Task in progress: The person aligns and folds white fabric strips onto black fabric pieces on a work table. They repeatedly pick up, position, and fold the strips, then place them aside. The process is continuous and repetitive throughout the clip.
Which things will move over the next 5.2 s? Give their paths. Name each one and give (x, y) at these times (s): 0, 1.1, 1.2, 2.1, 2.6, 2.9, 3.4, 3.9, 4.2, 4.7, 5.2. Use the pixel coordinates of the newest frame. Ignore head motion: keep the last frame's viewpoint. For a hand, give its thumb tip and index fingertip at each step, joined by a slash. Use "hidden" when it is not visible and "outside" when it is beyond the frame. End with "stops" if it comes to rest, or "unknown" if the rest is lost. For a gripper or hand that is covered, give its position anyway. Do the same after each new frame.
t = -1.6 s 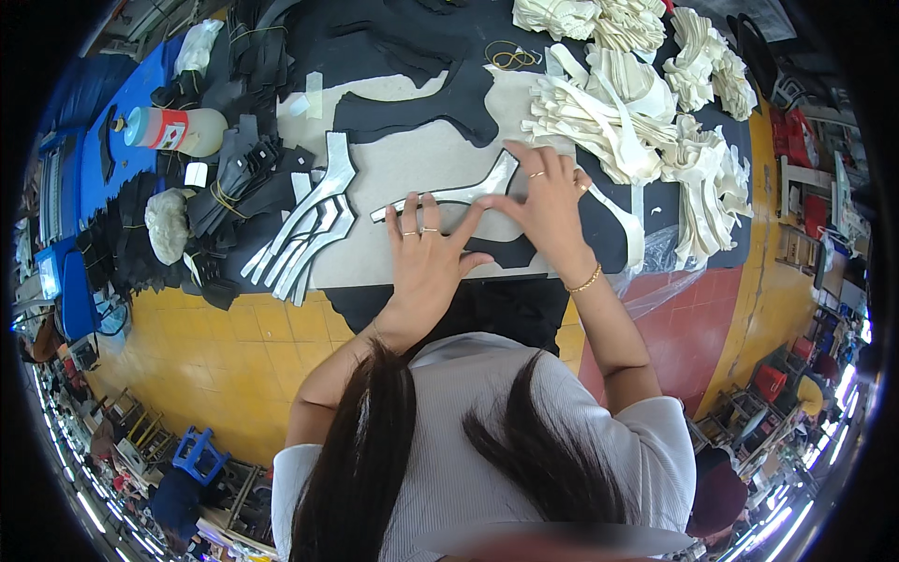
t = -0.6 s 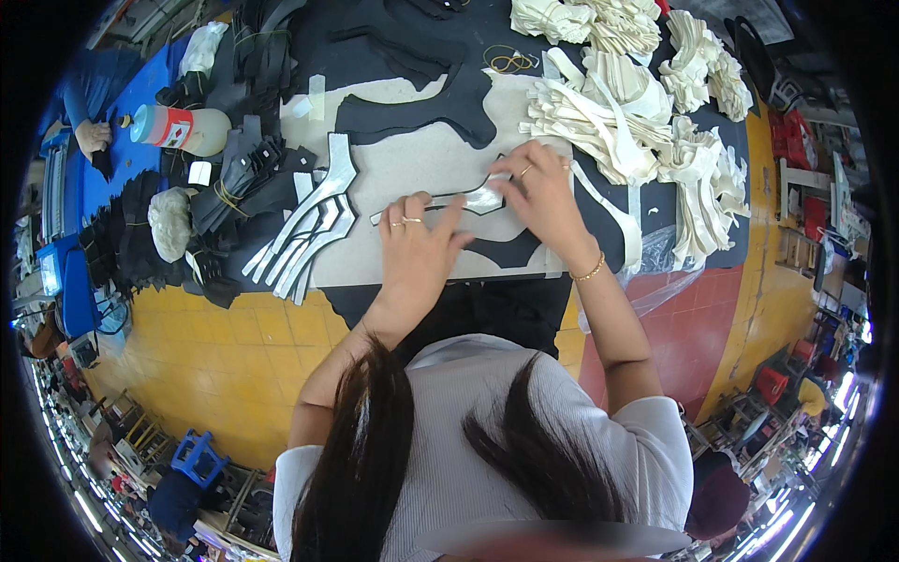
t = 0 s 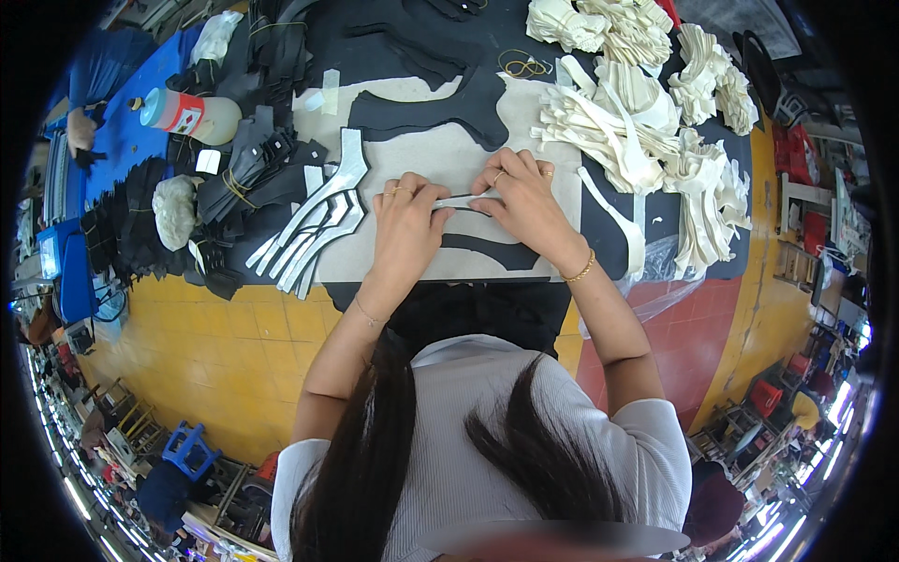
white strip on black backing: (464, 202) (462, 202) (460, 203) (326, 233) stops
curved white fabric strip: hidden hidden hidden (531, 176) (480, 261) (496, 256) (491, 248) stops
left hand: (447, 213)/(445, 195) (447, 213)/(445, 195) (447, 212)/(445, 196) (405, 233)/(398, 211) (459, 253)/(462, 244) (438, 247)/(436, 240) (429, 238)/(424, 230) stops
right hand: (476, 207)/(482, 195) (476, 206)/(483, 197) (481, 207)/(487, 200) (545, 225)/(547, 178) (521, 264)/(523, 228) (536, 253)/(551, 218) (532, 246)/(543, 211) (533, 248)/(541, 213) stops

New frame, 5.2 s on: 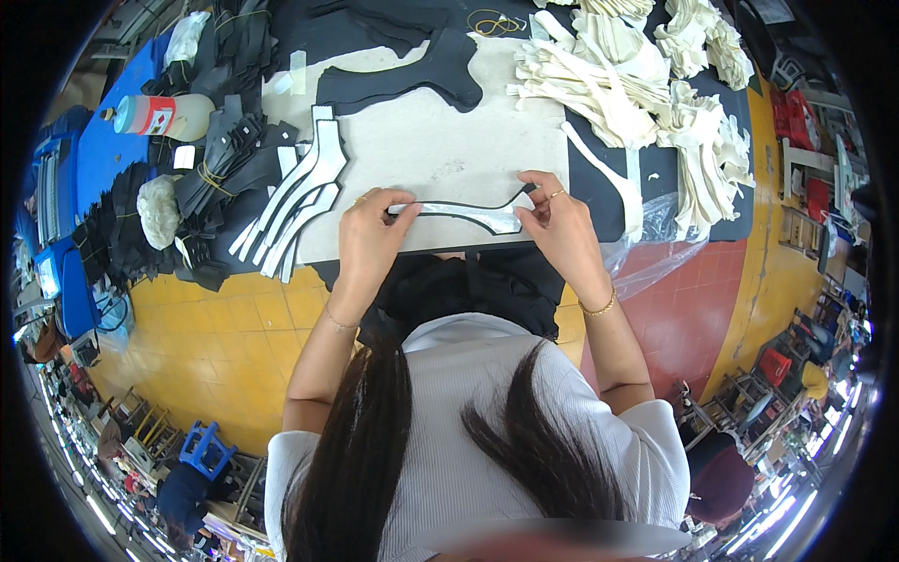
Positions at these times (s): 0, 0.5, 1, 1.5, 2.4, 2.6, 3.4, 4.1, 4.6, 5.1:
curved white fabric strip: (478, 214) (447, 210) (448, 209) (445, 208) (466, 209) (463, 210) (454, 241) (307, 213) (288, 207) (284, 211)
narrow curved black fabric piece: (478, 207) (448, 203) (450, 203) (447, 202) (464, 207) (462, 205) (454, 236) (313, 217) (296, 211) (291, 218)
left hand: (415, 207)/(406, 199) (417, 209)/(410, 201) (398, 211)/(393, 203) (366, 229)/(360, 212) (503, 269)/(510, 223) (498, 266)/(510, 222) (478, 245)/(468, 233) (321, 231)/(282, 202) (320, 217)/(291, 193) (398, 222)/(378, 195)
right hand: (518, 212)/(522, 177) (467, 243)/(454, 211) (447, 248)/(433, 209) (444, 250)/(432, 208) (535, 236)/(531, 203) (516, 244)/(517, 197) (590, 165)/(599, 147) (422, 172)/(418, 141) (346, 178)/(335, 150) outside

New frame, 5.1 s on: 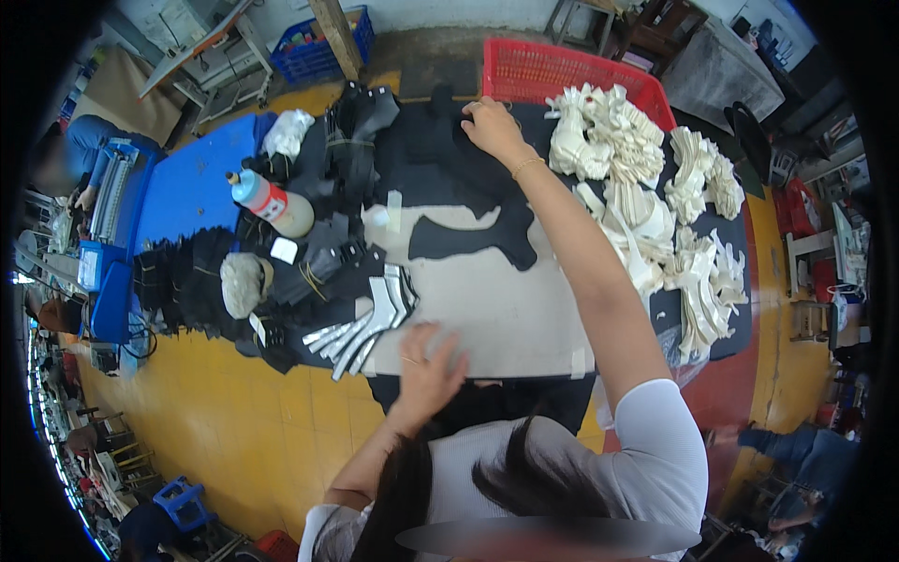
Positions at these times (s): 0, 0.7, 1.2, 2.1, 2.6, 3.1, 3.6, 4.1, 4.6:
curved white fabric strip: hidden hidden hidden (626, 317) (619, 312) (668, 342) (567, 368) (530, 368) (528, 341)
wide black fabric piece with tag: (452, 119) (450, 103) (465, 193) (511, 282) (516, 279) (505, 287) stops
left hand: (459, 351)/(450, 328) (476, 354)/(479, 338) (482, 310)/(423, 257) (505, 298)/(506, 266) (502, 296)/(502, 273) (525, 335)/(526, 309) (535, 366)/(536, 342) (468, 360)/(462, 360) (463, 326)/(454, 325)
right hand: (463, 122)/(465, 113) (431, 76)/(434, 65) (529, 144)/(514, 121) (617, 313)/(620, 301) (602, 303)/(606, 296) (684, 309)/(680, 300) (556, 361)/(552, 359) (553, 373)/(559, 372) (553, 344)/(556, 349)

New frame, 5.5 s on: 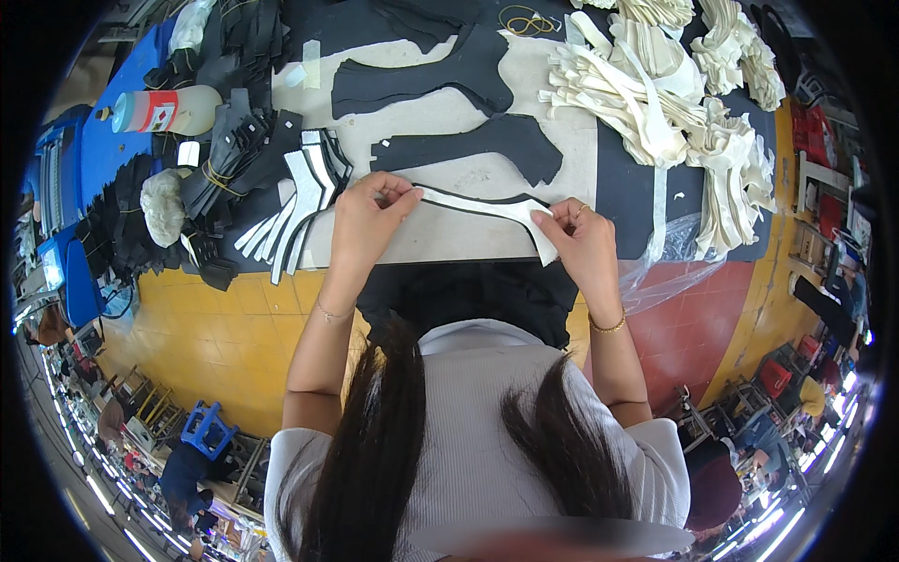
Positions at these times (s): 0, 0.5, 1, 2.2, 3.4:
curved white fabric strip: (497, 209) (496, 209) (494, 207) (495, 207) (744, 162)
left hand: (418, 192)/(406, 192) (417, 193)/(405, 193) (410, 194)/(393, 185) (498, 264)/(513, 233) (524, 252)/(527, 208)
right hand: (535, 215)/(548, 222) (534, 215)/(548, 222) (533, 213)/(547, 221) (544, 240)/(553, 225) (731, 286)/(800, 180)

